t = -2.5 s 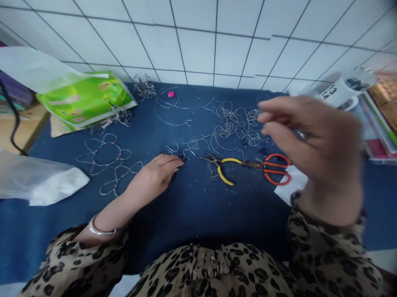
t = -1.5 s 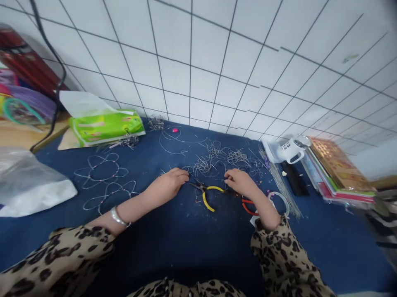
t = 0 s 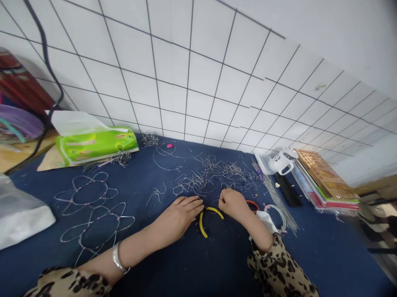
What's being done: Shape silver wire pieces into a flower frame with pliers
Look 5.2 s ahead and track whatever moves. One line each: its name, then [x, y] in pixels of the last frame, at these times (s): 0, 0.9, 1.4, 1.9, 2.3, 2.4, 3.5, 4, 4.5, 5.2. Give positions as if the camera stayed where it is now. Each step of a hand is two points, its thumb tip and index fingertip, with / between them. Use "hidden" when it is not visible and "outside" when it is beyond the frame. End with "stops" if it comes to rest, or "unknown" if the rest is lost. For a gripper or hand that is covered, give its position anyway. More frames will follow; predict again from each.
yellow-handled pliers: [205, 215] [205, 215] [205, 215] [205, 215] [205, 215] [205, 215] [199, 212] [209, 196] stops
bent silver wire pieces: hidden [202, 216] [188, 217] [185, 214] [186, 216] [186, 217] [179, 213] [179, 215] [184, 206] [186, 213]
left hand: [194, 216]/[208, 207] [201, 222]/[201, 221] [186, 220]/[186, 220] [184, 215]/[183, 216] [185, 215]/[182, 217] [186, 214]/[182, 216] [180, 211]/[178, 216] [179, 210]/[177, 213] [183, 203]/[182, 204] [185, 211]/[185, 215]
right hand: [224, 200]/[223, 201] [207, 213]/[204, 211] [193, 220]/[193, 220] [189, 213]/[190, 214] [188, 214]/[191, 217] [189, 213]/[191, 216] [209, 209]/[209, 208] [221, 195]/[220, 194] [196, 210]/[199, 210] [197, 208]/[196, 211]

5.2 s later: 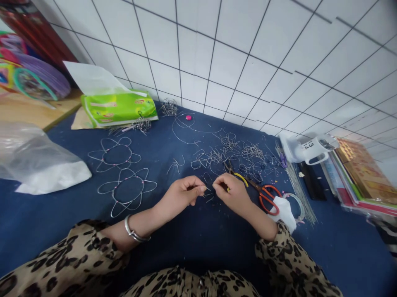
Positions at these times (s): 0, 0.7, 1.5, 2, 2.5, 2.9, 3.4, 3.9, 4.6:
bent silver wire pieces: [207, 190] [205, 192] [205, 190] [206, 192] [202, 191] [203, 187] [205, 190] [206, 179] [200, 166]
left hand: [206, 188]/[205, 192] [204, 188]/[203, 192] [203, 187]/[207, 189] [203, 188]/[205, 191] [201, 188]/[202, 192] [200, 183]/[200, 189] [203, 188]/[203, 193] [204, 178]/[205, 180] [198, 169]/[200, 166]
right hand: [218, 186]/[216, 189] [209, 193]/[207, 198] [208, 194]/[210, 200] [209, 193]/[210, 199] [208, 193]/[207, 199] [221, 174]/[219, 171] [233, 158]/[231, 160] [235, 160]/[232, 162] [228, 167]/[225, 168]

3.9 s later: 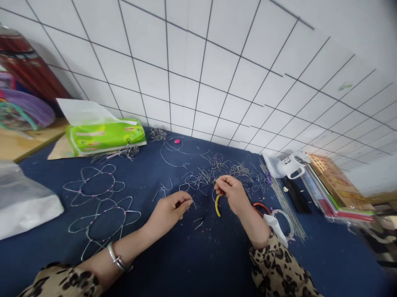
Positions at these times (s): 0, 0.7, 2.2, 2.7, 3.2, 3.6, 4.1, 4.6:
bent silver wire pieces: [194, 203] [187, 189] [189, 198] [188, 203] [190, 198] stops
left hand: [191, 202]/[192, 203] [185, 193]/[187, 189] [184, 202]/[188, 198] [185, 198]/[189, 200] [182, 203]/[187, 199] [182, 202]/[186, 199] [178, 202]/[181, 203] [178, 201]/[177, 206]
right hand: [220, 181]/[218, 183] [215, 188]/[212, 189] [206, 193]/[207, 194] [189, 207]/[192, 211] [201, 198]/[195, 190] [200, 198]/[194, 195] [196, 203]/[191, 198] [201, 199]/[195, 193]

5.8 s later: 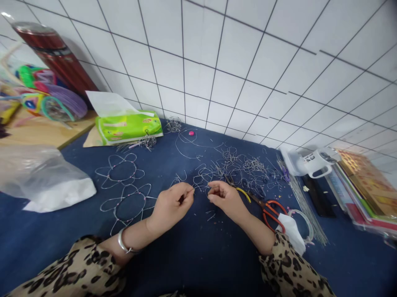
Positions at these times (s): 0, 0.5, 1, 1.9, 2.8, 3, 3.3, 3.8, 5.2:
bent silver wire pieces: [200, 189] [201, 187] [201, 190] [203, 197] [202, 195] [202, 196] [203, 190] [206, 196] [199, 200]
left hand: [190, 193]/[192, 197] [191, 191]/[191, 195] [193, 192]/[192, 196] [196, 197]/[201, 198] [199, 196]/[199, 199] [199, 195]/[199, 199] [196, 190]/[198, 189] [201, 201]/[206, 199] [197, 195]/[198, 198]
right hand: [211, 197]/[209, 185] [217, 190]/[212, 188] [215, 192]/[211, 193] [213, 197]/[206, 194] [215, 194]/[207, 191] [213, 196]/[206, 194] [224, 188]/[217, 184] [214, 195]/[207, 192] [206, 200]/[207, 185]

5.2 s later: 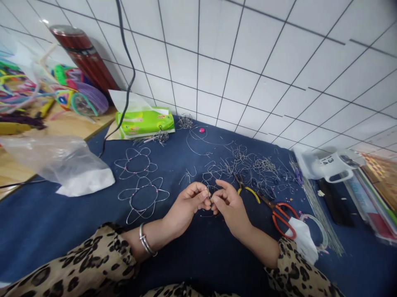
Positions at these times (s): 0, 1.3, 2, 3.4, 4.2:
left hand: [208, 192]/[208, 195] [208, 193]/[207, 200] [212, 201]/[210, 210] [201, 189]/[202, 196] [204, 192]/[210, 196]
right hand: [216, 197]/[217, 183] [219, 198]/[218, 202] [218, 201]/[216, 208] [234, 180]/[232, 180] [221, 196]/[225, 201]

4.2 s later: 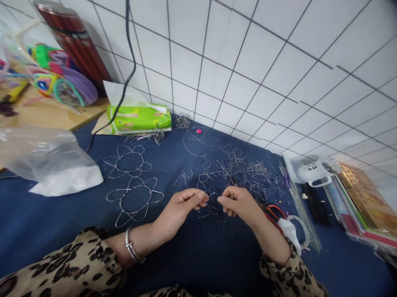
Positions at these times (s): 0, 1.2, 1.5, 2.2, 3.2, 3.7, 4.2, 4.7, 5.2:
bent silver wire pieces: [209, 200] [202, 185] [202, 184] [210, 198] [207, 195] [207, 196] [207, 196] [214, 175] [207, 170]
short curved silver wire: hidden [207, 212] [208, 207] [211, 199] [208, 206] [206, 209] [208, 211] [215, 180] [208, 174]
left hand: [203, 194]/[209, 198] [196, 184]/[201, 186] [196, 184]/[201, 186] [204, 195]/[210, 196] [203, 192]/[207, 196] [203, 193]/[207, 196] [204, 194]/[208, 195] [213, 172]/[215, 176] [204, 166]/[206, 173]
right hand: [219, 198]/[223, 203] [219, 214]/[216, 215] [215, 213]/[216, 215] [214, 198]/[214, 199] [212, 208]/[212, 206] [213, 208]/[208, 208] [215, 203]/[213, 204] [219, 180]/[217, 182] [225, 184]/[229, 179]

